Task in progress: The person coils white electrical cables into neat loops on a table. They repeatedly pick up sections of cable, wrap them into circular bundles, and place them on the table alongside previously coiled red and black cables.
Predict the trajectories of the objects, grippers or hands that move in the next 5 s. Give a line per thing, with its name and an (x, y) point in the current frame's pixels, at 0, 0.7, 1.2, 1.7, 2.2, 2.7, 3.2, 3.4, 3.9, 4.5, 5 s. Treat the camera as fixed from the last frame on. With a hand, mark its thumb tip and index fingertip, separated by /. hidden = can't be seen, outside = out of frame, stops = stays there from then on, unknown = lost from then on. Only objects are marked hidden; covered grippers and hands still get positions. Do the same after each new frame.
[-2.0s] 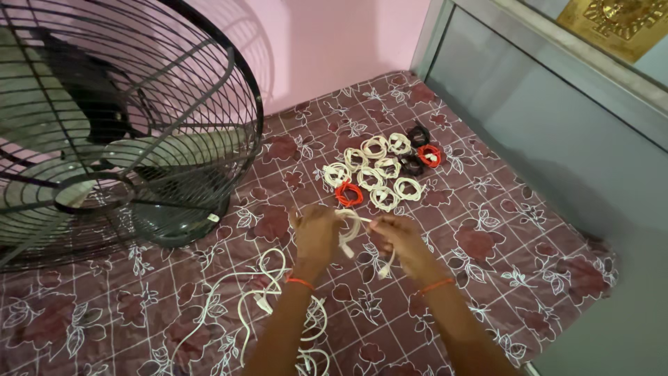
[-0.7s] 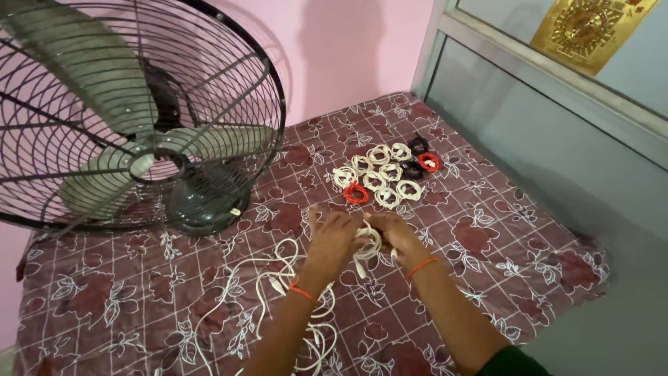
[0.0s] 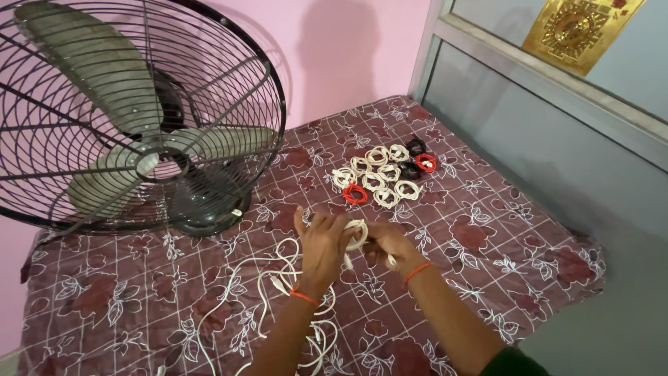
white cable: (356, 235) (355, 240) (331, 226) (323, 241) (308, 241) (332, 268) (331, 268) (335, 268) (334, 261) (316, 246) (318, 256)
left hand: (355, 229)/(350, 219) (351, 230)/(353, 229) (328, 224)/(326, 228) (316, 235)/(322, 233) (303, 230)/(301, 227) (325, 259)/(330, 249) (333, 262)/(329, 251) (335, 262)/(334, 248) (329, 253)/(330, 243) (311, 243)/(303, 239) (324, 251)/(314, 257)
right hand: (361, 223)/(359, 234) (358, 228)/(352, 229) (338, 245)/(334, 234) (333, 238)/(330, 247) (348, 224)/(348, 239) (341, 223)/(340, 236) (343, 223)/(346, 233) (341, 225)/(346, 237) (337, 251)/(340, 269) (322, 268)/(319, 258) (323, 270)/(326, 271)

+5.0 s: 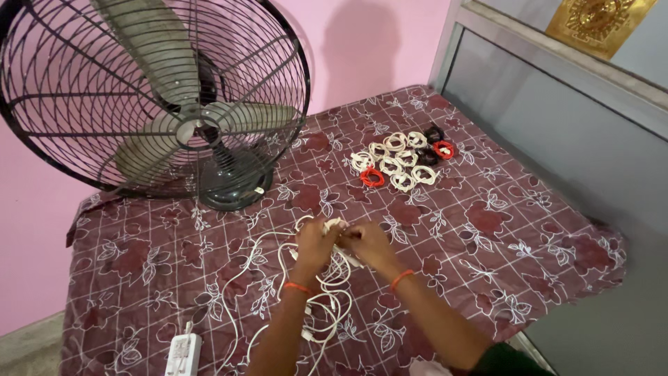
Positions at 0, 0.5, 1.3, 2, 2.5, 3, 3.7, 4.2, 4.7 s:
white cable: (336, 229) (336, 230) (349, 242) (342, 239) (329, 230) (326, 228) (333, 237) (329, 236) (342, 248)
left hand: (342, 224)/(332, 230) (329, 217)/(329, 216) (346, 237)/(344, 226) (332, 229)/(336, 219) (320, 228)/(317, 222) (326, 223)/(323, 229) (330, 226)/(330, 223) (317, 232)/(324, 219) (342, 241)/(341, 228)
right hand: (341, 241)/(342, 244) (355, 215)/(363, 232) (356, 211)/(353, 223) (347, 234)/(343, 241) (336, 236)/(333, 231) (338, 234)/(329, 224) (340, 227)/(344, 234) (341, 223)/(340, 229) (340, 227)/(345, 221)

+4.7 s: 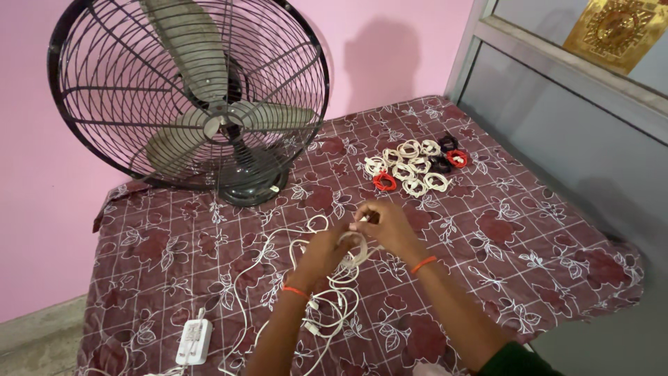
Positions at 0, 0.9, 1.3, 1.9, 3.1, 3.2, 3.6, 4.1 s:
white cable: (354, 248) (352, 229) (350, 230) (346, 245) (355, 237) (357, 235) (360, 238) (351, 226)
left hand: (355, 241)/(354, 229) (347, 227)/(346, 221) (342, 229)/(344, 230) (343, 225)/(348, 231) (352, 226)/(354, 229) (353, 227)/(356, 226) (356, 228)/(357, 234) (351, 224)/(351, 225)
right hand: (353, 227)/(358, 222) (351, 234)/(353, 224) (352, 234)/(352, 233) (346, 249)/(344, 228) (362, 211)/(362, 208) (360, 212)/(359, 210) (356, 216)/(350, 215) (359, 224)/(356, 218)

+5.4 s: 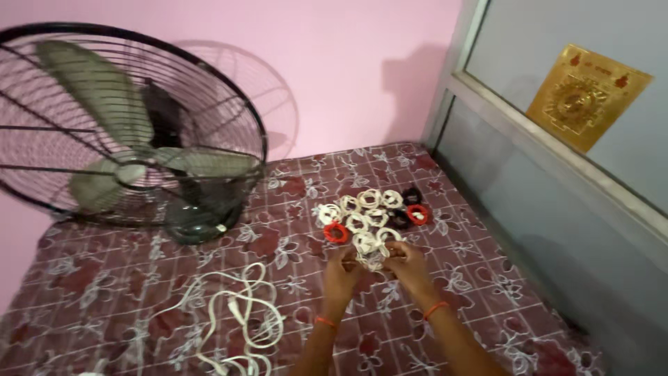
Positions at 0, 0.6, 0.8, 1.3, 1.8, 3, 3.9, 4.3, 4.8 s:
white cable: (372, 256) (426, 243) (425, 246) (418, 238) (416, 237) (410, 245) stops
left hand: (360, 265)/(354, 249) (428, 261)/(414, 245) (431, 268)/(415, 245) (415, 267)/(406, 242) (414, 274)/(403, 245) (378, 278)/(353, 249) (260, 327)/(241, 297) (240, 346)/(216, 318) (237, 362)/(219, 328)
right hand: (384, 258)/(385, 246) (435, 248)/(436, 244) (434, 249)/(437, 243) (429, 253)/(428, 244) (424, 261)/(426, 239) (380, 279)/(391, 247) (281, 338)/(283, 297) (251, 358)/(241, 315) (246, 363)/(236, 316)

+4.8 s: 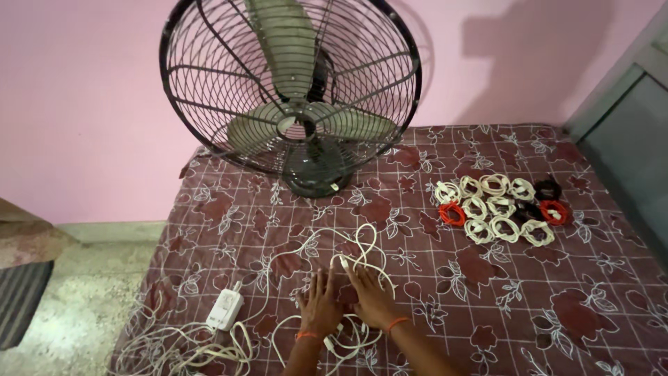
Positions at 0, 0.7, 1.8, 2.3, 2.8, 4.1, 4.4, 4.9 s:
white cable: (365, 266) (365, 268) (355, 273) (355, 275) (350, 262) (338, 265) (349, 270) (387, 276)
left hand: (344, 304)/(329, 270) (340, 301)/(333, 272) (353, 232)/(359, 245) (331, 225)/(337, 253) (330, 218)/(342, 252) (296, 179)/(316, 177) (312, 184)/(331, 183) (375, 224)/(377, 246)
right hand: (352, 307)/(347, 264) (352, 294)/(352, 261) (368, 224)/(367, 220) (356, 225)/(359, 233) (367, 214)/(367, 215) (333, 265)/(333, 271) (346, 270)/(347, 277) (382, 245)/(386, 241)

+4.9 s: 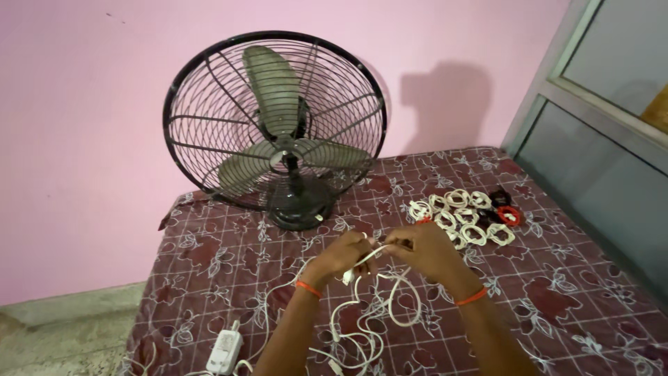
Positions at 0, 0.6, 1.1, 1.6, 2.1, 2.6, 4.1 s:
white cable: (390, 282) (411, 291) (421, 242) (427, 262) (431, 240) (410, 262) (428, 274)
left hand: (374, 237)/(376, 258) (408, 244)/(420, 275) (363, 206)/(387, 221) (390, 216)/(408, 234) (398, 209)/(430, 231) (365, 199)/(379, 193) (418, 240)/(439, 261)
right hand: (385, 252)/(387, 248) (409, 246)/(410, 248) (428, 253)/(419, 255) (423, 261)/(413, 240) (428, 237)/(416, 246) (414, 269)/(421, 289) (421, 267)/(413, 263)

